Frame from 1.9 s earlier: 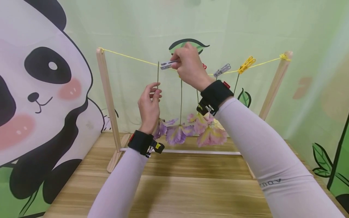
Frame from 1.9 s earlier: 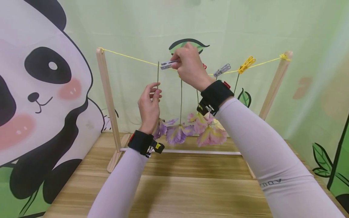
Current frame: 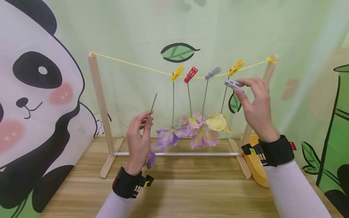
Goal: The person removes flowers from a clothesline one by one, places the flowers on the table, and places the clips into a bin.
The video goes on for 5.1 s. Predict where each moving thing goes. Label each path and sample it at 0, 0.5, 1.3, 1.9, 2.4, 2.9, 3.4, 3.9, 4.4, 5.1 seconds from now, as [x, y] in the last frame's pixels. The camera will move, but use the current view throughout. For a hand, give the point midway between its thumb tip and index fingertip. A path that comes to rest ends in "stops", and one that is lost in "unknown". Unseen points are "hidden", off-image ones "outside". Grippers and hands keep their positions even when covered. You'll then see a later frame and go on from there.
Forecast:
gray clothespin: [233, 85] [259, 98] [280, 114] [274, 120] [269, 126] [264, 132] [260, 139] [257, 148] [255, 154] [257, 155]
purple artificial flower: [152, 157] [154, 162] [155, 169] [135, 165] [131, 170] [130, 177] [131, 179] [133, 179] [135, 175] [133, 171]
left hand: [152, 116] [155, 122] [170, 136] [175, 145] [179, 154] [179, 162] [180, 169] [178, 171] [178, 172] [179, 161]
right hand: [230, 87] [252, 100] [272, 113] [266, 120] [261, 125] [257, 131] [252, 139] [250, 146] [250, 152] [252, 140]

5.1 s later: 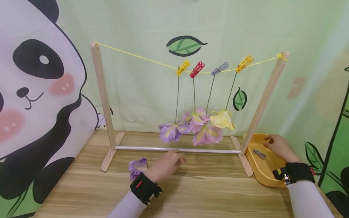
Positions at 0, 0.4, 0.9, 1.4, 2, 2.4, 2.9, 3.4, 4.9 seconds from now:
left hand: [181, 158] [181, 148] [178, 136] [177, 133] [176, 125] [176, 118] [174, 110] [174, 101] [176, 100]
right hand: [255, 139] [257, 132] [252, 122] [239, 116] [218, 107] [209, 100] [203, 90] [194, 78] [181, 70]

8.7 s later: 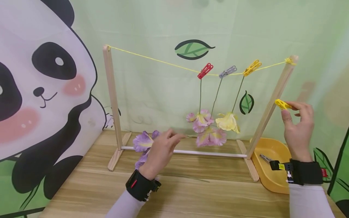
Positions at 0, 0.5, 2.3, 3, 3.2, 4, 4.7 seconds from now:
yellow clothespin: [282, 105] [287, 116] [264, 152] stops
light purple artificial flower: [145, 142] [140, 149] [146, 160] [145, 155] stops
left hand: [180, 136] [180, 146] [178, 168] [177, 165] [180, 161] [186, 137] [188, 116]
right hand: [274, 106] [277, 117] [257, 149] [259, 141] [260, 135] [246, 129] [218, 103]

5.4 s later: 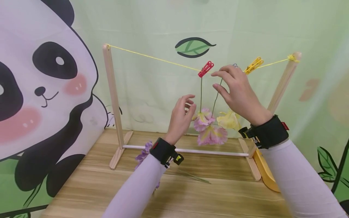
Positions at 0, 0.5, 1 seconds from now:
left hand: [192, 101] [195, 95] [200, 95]
right hand: [208, 83] [202, 71] [202, 70]

